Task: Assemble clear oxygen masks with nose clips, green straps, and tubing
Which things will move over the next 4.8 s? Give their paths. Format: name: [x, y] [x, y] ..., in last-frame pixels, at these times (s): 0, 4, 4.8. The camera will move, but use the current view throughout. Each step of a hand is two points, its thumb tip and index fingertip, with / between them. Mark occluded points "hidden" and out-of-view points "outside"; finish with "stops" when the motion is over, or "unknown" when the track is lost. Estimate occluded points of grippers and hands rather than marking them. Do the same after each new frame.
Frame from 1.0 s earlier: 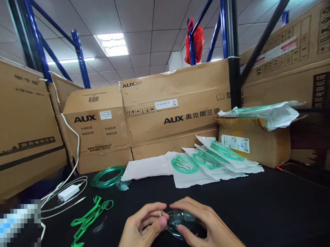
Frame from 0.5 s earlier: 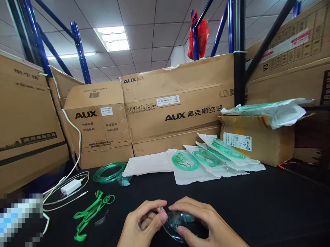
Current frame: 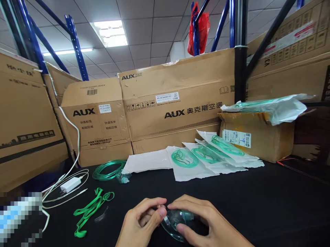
metal nose clip: [164, 215] [177, 218] [177, 217]
left hand: [166, 207]/[167, 203] [172, 218]/[169, 222] [175, 221]/[173, 219]
right hand: [178, 227]/[165, 212] [177, 223]/[168, 208] [177, 218]/[178, 216]

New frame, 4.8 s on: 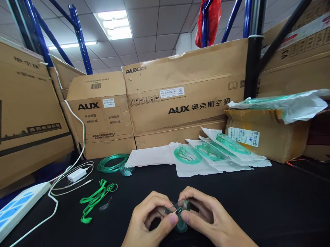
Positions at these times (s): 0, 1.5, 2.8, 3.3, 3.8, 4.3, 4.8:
clear green-tinted oxygen mask: [180, 215] [180, 212] [179, 209] [179, 209] [179, 210] [175, 213] [179, 214]
metal nose clip: [178, 211] [177, 216] [179, 216] [180, 217] [180, 217] [176, 227] [183, 226]
left hand: [177, 215]/[175, 213] [178, 224]/[177, 208] [181, 224]/[178, 214] [180, 223]/[178, 215] [179, 222]/[178, 218] [172, 222]/[176, 228] [178, 225]/[179, 226]
right hand: [179, 212]/[179, 211] [182, 216]/[182, 216] [181, 217]/[181, 217] [181, 221]/[181, 220] [182, 219]/[183, 220] [177, 228]/[179, 225] [185, 239]/[185, 225]

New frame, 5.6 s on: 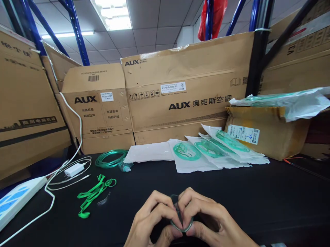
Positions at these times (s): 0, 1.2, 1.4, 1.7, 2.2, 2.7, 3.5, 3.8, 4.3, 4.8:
metal nose clip: [184, 231] [183, 230] [181, 228] [181, 228] [182, 232] [181, 232] [187, 235] [183, 228] [177, 228] [178, 225]
left hand: [182, 225]/[181, 228] [180, 227]/[180, 230] [179, 225]/[179, 226] [180, 228]/[179, 227] [182, 233]/[180, 231] [182, 233]/[181, 232] [172, 219]/[183, 226] [172, 214]/[179, 220] [174, 219]/[176, 229] [172, 215]/[178, 226]
right hand: [183, 228]/[187, 238] [190, 216]/[184, 239] [186, 220]/[182, 232] [180, 224]/[185, 230] [182, 228]/[187, 238] [182, 228]/[186, 245] [190, 229]/[184, 235] [190, 226]/[180, 239] [185, 226]/[176, 245] [184, 223]/[180, 240]

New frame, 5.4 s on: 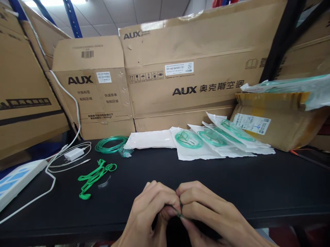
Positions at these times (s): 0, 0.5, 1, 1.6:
clear green-tinted oxygen mask: [180, 205] [184, 202] [182, 199] [181, 197]
metal nose clip: [179, 214] [187, 213] [186, 208] [186, 213]
left hand: [174, 201]/[178, 215] [189, 219]/[186, 210] [175, 208]/[183, 206] [174, 207]/[183, 205]
right hand: [186, 211]/[177, 228] [183, 213]/[178, 201] [190, 201]/[181, 192] [190, 203]/[187, 203]

